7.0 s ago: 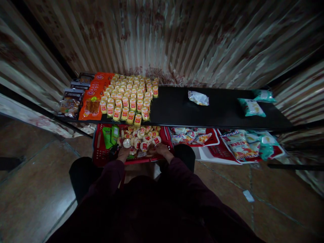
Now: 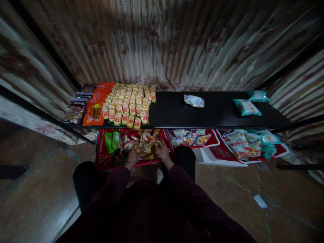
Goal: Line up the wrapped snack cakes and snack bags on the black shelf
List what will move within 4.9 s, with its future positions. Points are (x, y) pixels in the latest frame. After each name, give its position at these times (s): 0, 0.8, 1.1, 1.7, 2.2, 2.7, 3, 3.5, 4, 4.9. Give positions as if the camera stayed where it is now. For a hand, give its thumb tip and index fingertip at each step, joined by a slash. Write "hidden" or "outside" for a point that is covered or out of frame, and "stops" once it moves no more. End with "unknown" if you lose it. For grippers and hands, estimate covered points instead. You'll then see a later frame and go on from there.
stack of yellow wrapped snack cakes: (142, 148) (141, 150) (143, 149) (146, 146) (147, 146) (147, 146) (148, 146) (147, 147) stops
left hand: (140, 155)/(139, 147) (141, 150)/(140, 147) (144, 152)/(144, 145) (147, 151)/(147, 141) (149, 151)/(147, 141) (148, 150)/(143, 141) (147, 150)/(145, 143) unknown
right hand: (157, 146)/(158, 139) (156, 148)/(153, 143) (151, 150)/(148, 145) (151, 151)/(148, 145) (151, 149)/(149, 145) (151, 149)/(150, 144) (151, 149)/(150, 145) (150, 149)/(149, 144) stops

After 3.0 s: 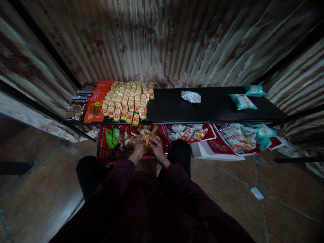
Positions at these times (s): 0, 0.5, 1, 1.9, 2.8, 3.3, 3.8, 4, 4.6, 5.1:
stack of yellow wrapped snack cakes: (146, 140) (146, 141) (145, 142) (144, 142) (145, 140) (146, 138) (146, 138) (147, 138) (152, 136) (155, 122)
right hand: (149, 143)/(148, 139) (148, 143)/(147, 139) (149, 143)/(146, 139) (148, 144)/(146, 140) (149, 142)/(147, 140) (148, 143)/(148, 138) (148, 144)/(149, 137) (149, 143)/(149, 137) (153, 140)/(153, 135) (156, 128)/(157, 122)

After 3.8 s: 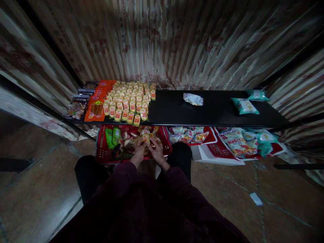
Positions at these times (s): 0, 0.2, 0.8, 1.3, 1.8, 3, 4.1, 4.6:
stack of yellow wrapped snack cakes: (146, 140) (148, 140) (153, 137) (156, 123) (158, 109) (157, 99) (155, 97) (154, 98)
left hand: (147, 142)/(144, 137) (147, 143)/(146, 137) (150, 140)/(151, 134) (154, 128)/(155, 121) (158, 114)/(157, 107) (157, 104)/(157, 99) (160, 103)/(161, 97) (162, 104)/(161, 99)
right hand: (148, 145)/(149, 138) (149, 144)/(150, 138) (154, 142)/(154, 136) (157, 129)/(158, 124) (159, 116)/(160, 110) (158, 106)/(158, 101) stops

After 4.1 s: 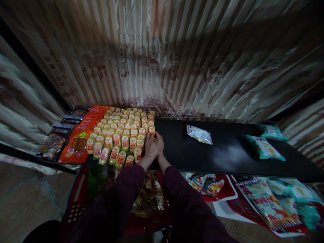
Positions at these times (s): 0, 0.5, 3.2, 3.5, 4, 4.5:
right hand: (154, 138)/(154, 132) (154, 139)/(153, 132) (138, 191)/(135, 181) (136, 186)/(134, 176) (133, 187)/(129, 180) (136, 190)/(131, 182)

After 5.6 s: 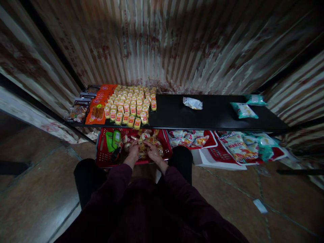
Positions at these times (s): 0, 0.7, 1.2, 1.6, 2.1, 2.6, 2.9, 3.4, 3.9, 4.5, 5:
stack of yellow wrapped snack cakes: (142, 146) (143, 145) (143, 145) (142, 146) (142, 147) (144, 147) (143, 146) (144, 145) (145, 144) (147, 144) (148, 143)
left hand: (141, 146)/(140, 140) (139, 143)/(141, 146) (137, 144)/(142, 147) (137, 142)/(142, 146) (137, 142)/(142, 146) (141, 147)/(142, 146) (142, 147)/(143, 147) (142, 147)/(143, 147) (144, 145)/(143, 144) (146, 144)/(146, 143) (149, 145)/(148, 143)
right hand: (148, 149)/(143, 142) (146, 148)/(144, 143) (148, 147)/(145, 143) (148, 148)/(144, 143) (149, 148)/(145, 142) (149, 146)/(145, 140) (149, 147)/(146, 142) (150, 148)/(146, 143) (150, 149)/(147, 143) (150, 149)/(149, 143) (151, 149)/(150, 143)

